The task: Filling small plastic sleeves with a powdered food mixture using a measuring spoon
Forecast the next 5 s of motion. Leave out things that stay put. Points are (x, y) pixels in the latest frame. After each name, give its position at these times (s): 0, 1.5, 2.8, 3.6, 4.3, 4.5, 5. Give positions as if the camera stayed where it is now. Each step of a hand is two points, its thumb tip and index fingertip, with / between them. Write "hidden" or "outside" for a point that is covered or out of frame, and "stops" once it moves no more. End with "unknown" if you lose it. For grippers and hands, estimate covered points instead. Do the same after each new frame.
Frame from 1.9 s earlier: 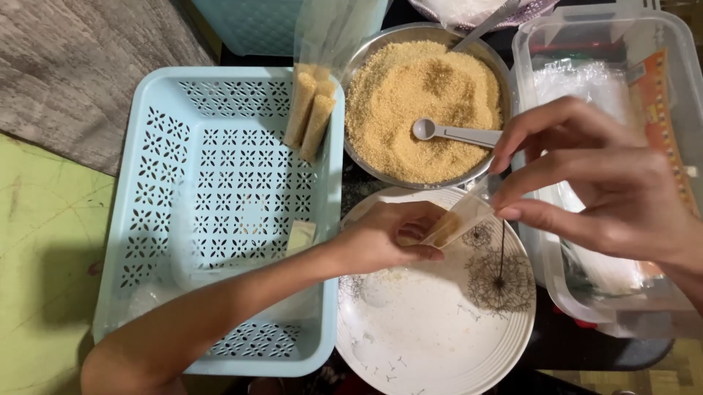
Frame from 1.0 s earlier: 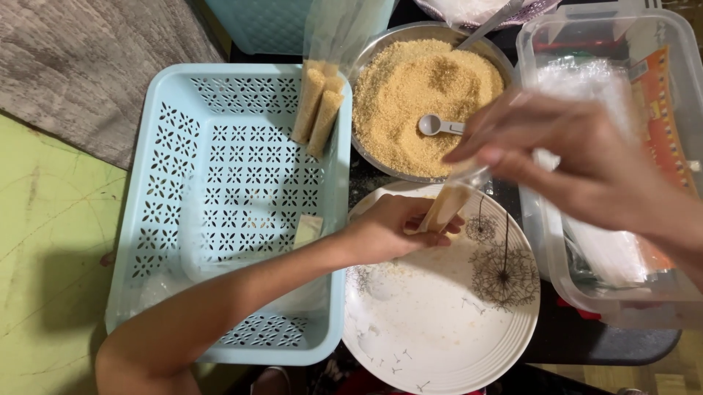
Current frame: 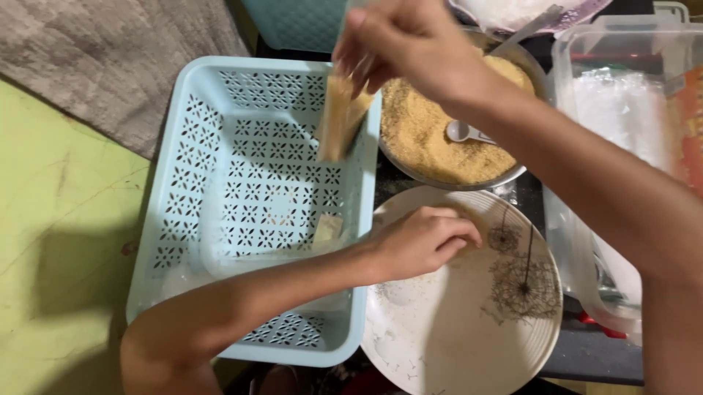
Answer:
clear plastic sleeve: hidden hidden hidden (473, 206) (500, 274) (468, 254) (467, 265)
left hand: (464, 241)/(480, 242) (442, 242)/(486, 236) (359, 207)/(361, 204) (432, 232)/(442, 218) (489, 255)/(477, 252) (482, 261)/(489, 269) (495, 269)/(503, 258)
right hand: (353, 23)/(345, 62) (491, 242)/(498, 234) (309, 242)/(310, 230) (537, 177)/(520, 188) (528, 276)/(519, 289) (497, 236)/(475, 248) (475, 231)/(444, 205)

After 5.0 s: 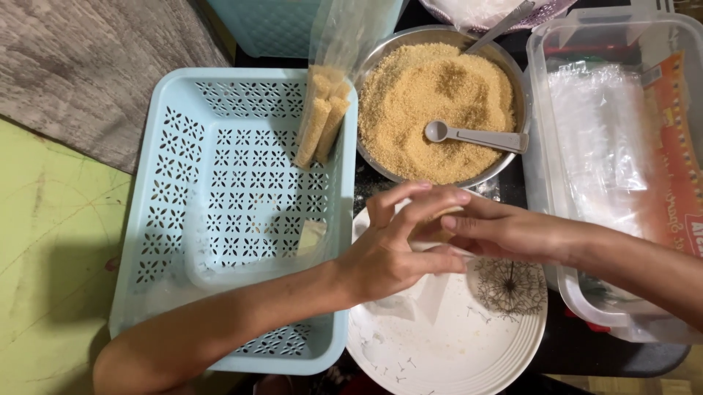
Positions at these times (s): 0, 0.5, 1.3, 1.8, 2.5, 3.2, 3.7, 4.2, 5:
clear plastic sleeve: (439, 258) (444, 235) (448, 226) (438, 255) (432, 248) (426, 255) (423, 258) stops
gray measuring spoon: (476, 136) (476, 136) (476, 136) (476, 136) (476, 136) (473, 133) (471, 132) (468, 131) (496, 122)
left hand: (466, 261)/(472, 249) (444, 247)/(480, 272) (437, 223)/(449, 209) (458, 236)/(459, 211) (443, 236)/(450, 202) (449, 246)/(451, 227) stops
right hand: (445, 223)/(419, 200) (470, 229)/(448, 157) (462, 208)/(450, 153) (450, 219)/(448, 209) (451, 234)/(450, 188) (485, 139)/(483, 118) (481, 140)/(481, 126) (488, 136)/(468, 122) (518, 110)/(504, 129)

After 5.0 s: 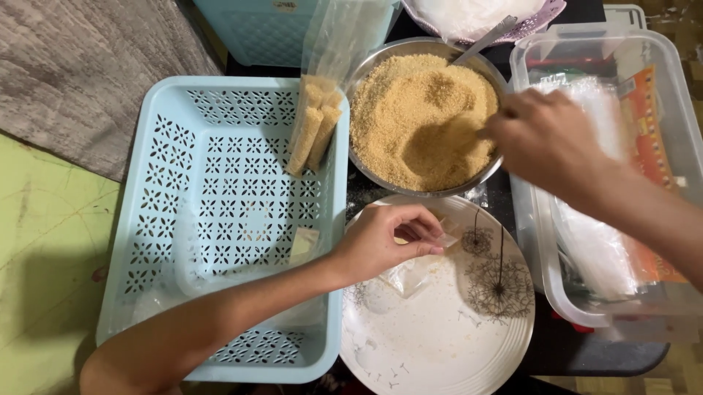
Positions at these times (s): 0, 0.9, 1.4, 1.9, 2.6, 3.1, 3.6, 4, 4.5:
gray measuring spoon: (485, 132) (446, 134) (458, 147) (483, 152) (486, 203) (486, 204) (480, 154) (459, 148) (480, 155)
right hand: (506, 121)/(493, 139) (463, 140)/(433, 140) (457, 149)/(453, 140) (478, 160)/(475, 144) (493, 207)/(486, 193) (493, 205)/(487, 201) (496, 160)/(482, 149) (452, 155)/(438, 147) (479, 164)/(467, 150)

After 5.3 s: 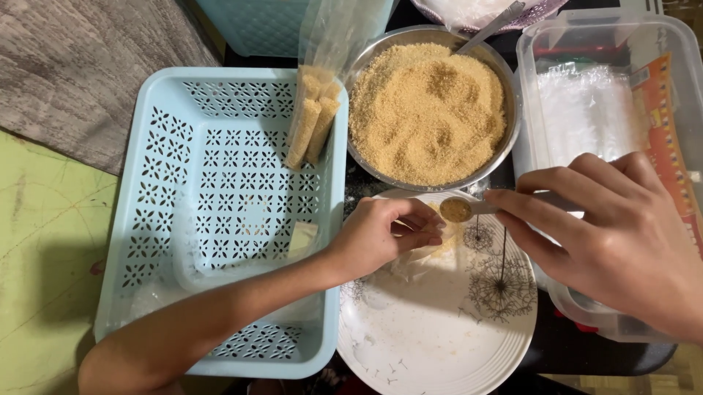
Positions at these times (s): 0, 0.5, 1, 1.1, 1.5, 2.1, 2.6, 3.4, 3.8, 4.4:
gray measuring spoon: (497, 205) (492, 210) (487, 204) (482, 160) (452, 138) (491, 183) (494, 205) (480, 165) (444, 125) (486, 181)
right hand: (501, 211)/(497, 194) (505, 216)/(488, 201) (509, 215)/(486, 207) (510, 170)/(486, 162) (447, 147)/(442, 140) (497, 198)/(483, 177) (500, 214)/(493, 195) (509, 173)/(484, 165) (454, 132)/(437, 122) (496, 193)/(477, 169)

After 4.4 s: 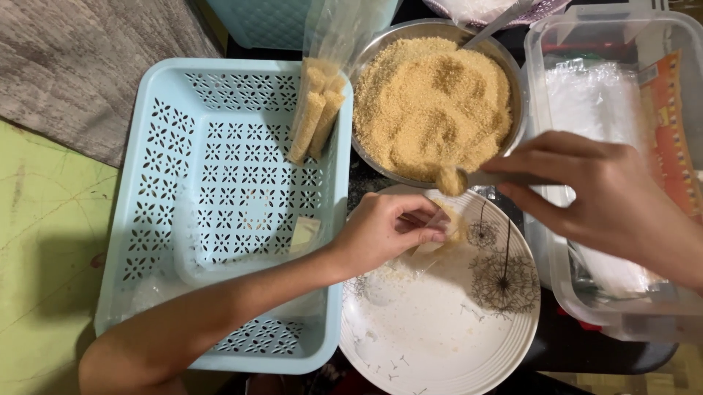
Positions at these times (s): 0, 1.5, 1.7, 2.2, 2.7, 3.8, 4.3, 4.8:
gray measuring spoon: (494, 178) (474, 123) (448, 119) (490, 148) (497, 201) (469, 123) (459, 141) (496, 197)
right hand: (505, 190)/(486, 166) (497, 124)/(466, 122) (453, 128)/(436, 118) (489, 152)/(472, 139) (511, 209)/(492, 192) (493, 124)/(459, 119) (457, 148)/(445, 134) (509, 212)/(488, 187)

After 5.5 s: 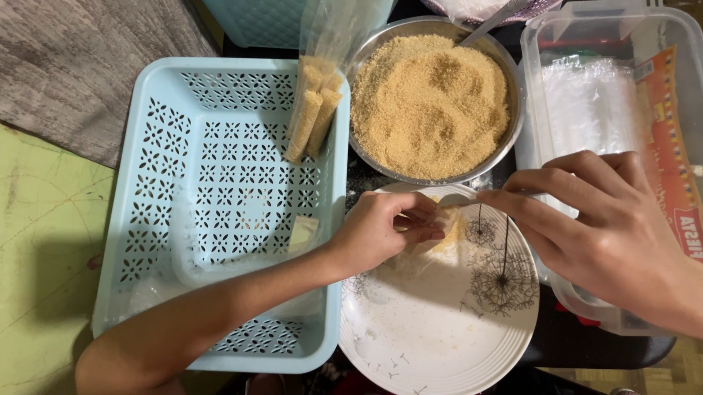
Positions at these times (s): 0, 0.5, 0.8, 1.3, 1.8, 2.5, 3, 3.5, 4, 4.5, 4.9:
gray measuring spoon: (490, 197) (473, 132) (442, 120) (487, 157) (491, 190) (480, 143) (445, 132) (489, 184) (489, 197) (480, 148) (438, 123)
right hand: (512, 202)/(487, 193) (503, 137)/(461, 130) (437, 128)/(424, 111) (491, 167)/(475, 148) (500, 196)/(486, 182) (503, 148)/(474, 141) (442, 140)/(433, 127) (502, 195)/(482, 169) (507, 199)/(487, 189) (498, 153)/(475, 145) (439, 125)/(431, 126)

